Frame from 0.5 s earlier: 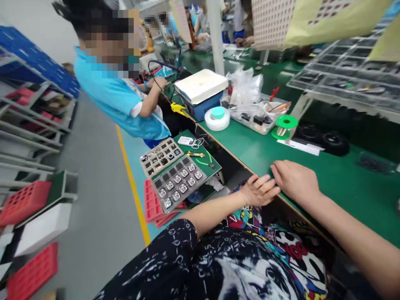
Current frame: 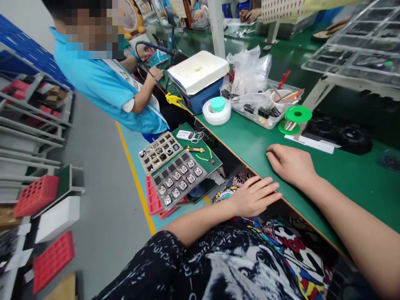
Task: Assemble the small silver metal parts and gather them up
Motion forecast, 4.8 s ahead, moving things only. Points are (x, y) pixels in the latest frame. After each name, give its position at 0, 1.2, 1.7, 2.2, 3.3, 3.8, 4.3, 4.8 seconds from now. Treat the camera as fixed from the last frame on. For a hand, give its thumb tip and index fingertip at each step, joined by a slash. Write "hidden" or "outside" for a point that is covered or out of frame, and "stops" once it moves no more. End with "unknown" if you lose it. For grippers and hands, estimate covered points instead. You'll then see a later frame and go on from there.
small square silver metal part: (198, 171) (197, 169) (192, 131) (185, 77) (175, 67) stops
left hand: (263, 206)/(274, 199) (198, 173)/(196, 174) unknown

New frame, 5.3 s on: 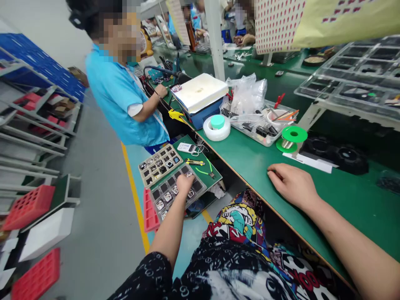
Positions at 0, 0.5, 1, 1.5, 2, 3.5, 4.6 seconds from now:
small square silver metal part: (189, 176) (173, 92) (180, 89) stops
small square silver metal part: (180, 179) (180, 179) (180, 179) (180, 179) (180, 179) (182, 183) (182, 89)
left hand: (193, 177)/(191, 179) (177, 100)/(175, 95) (181, 95)/(177, 91) (173, 92)/(169, 92) (184, 183)/(182, 185) (185, 184)/(181, 182) (187, 95)/(182, 85)

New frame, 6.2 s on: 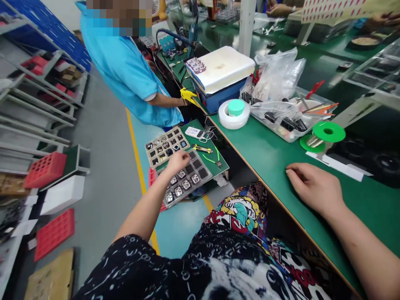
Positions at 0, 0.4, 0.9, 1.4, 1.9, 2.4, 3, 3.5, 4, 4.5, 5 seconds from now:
small square silver metal part: (195, 178) (197, 177) (195, 177) (195, 84) (207, 66) (208, 70) stops
small square silver metal part: (186, 184) (186, 184) (186, 184) (186, 184) (186, 184) (186, 184) (186, 184) (186, 184) (186, 184) (186, 185) (182, 124)
left hand: (192, 157)/(190, 158) (197, 181)/(195, 180) (193, 178)/(194, 176) (194, 83)/(195, 81) (207, 68)/(209, 62) (207, 76)/(202, 71) (203, 72)/(199, 70) (194, 155)/(194, 157) (187, 187)/(187, 183) (185, 187)/(185, 183) (186, 126)/(185, 125)

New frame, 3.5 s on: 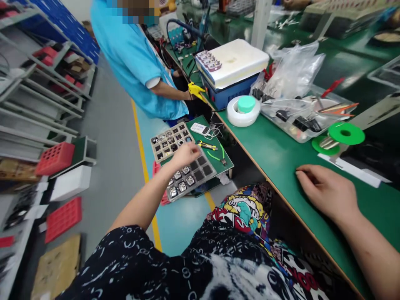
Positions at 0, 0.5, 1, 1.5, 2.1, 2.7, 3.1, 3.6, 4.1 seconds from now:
small square silver metal part: (190, 180) (190, 180) (189, 182) (189, 120) (220, 67) (221, 69) stops
left hand: (199, 153)/(198, 154) (189, 184)/(190, 180) (187, 184)/(187, 180) (192, 122)/(192, 122) (217, 68)/(216, 69) (218, 75)/(214, 72) (195, 79)/(195, 83) (178, 160)/(177, 161) (185, 172)/(187, 165)

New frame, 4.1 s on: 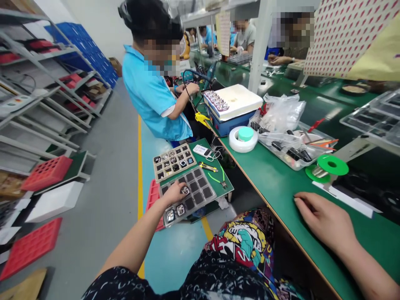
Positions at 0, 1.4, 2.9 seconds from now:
small square silver metal part: (185, 190) (236, 102) (233, 105)
left hand: (185, 195)/(187, 187) (232, 105)/(231, 101) (182, 196)/(184, 195)

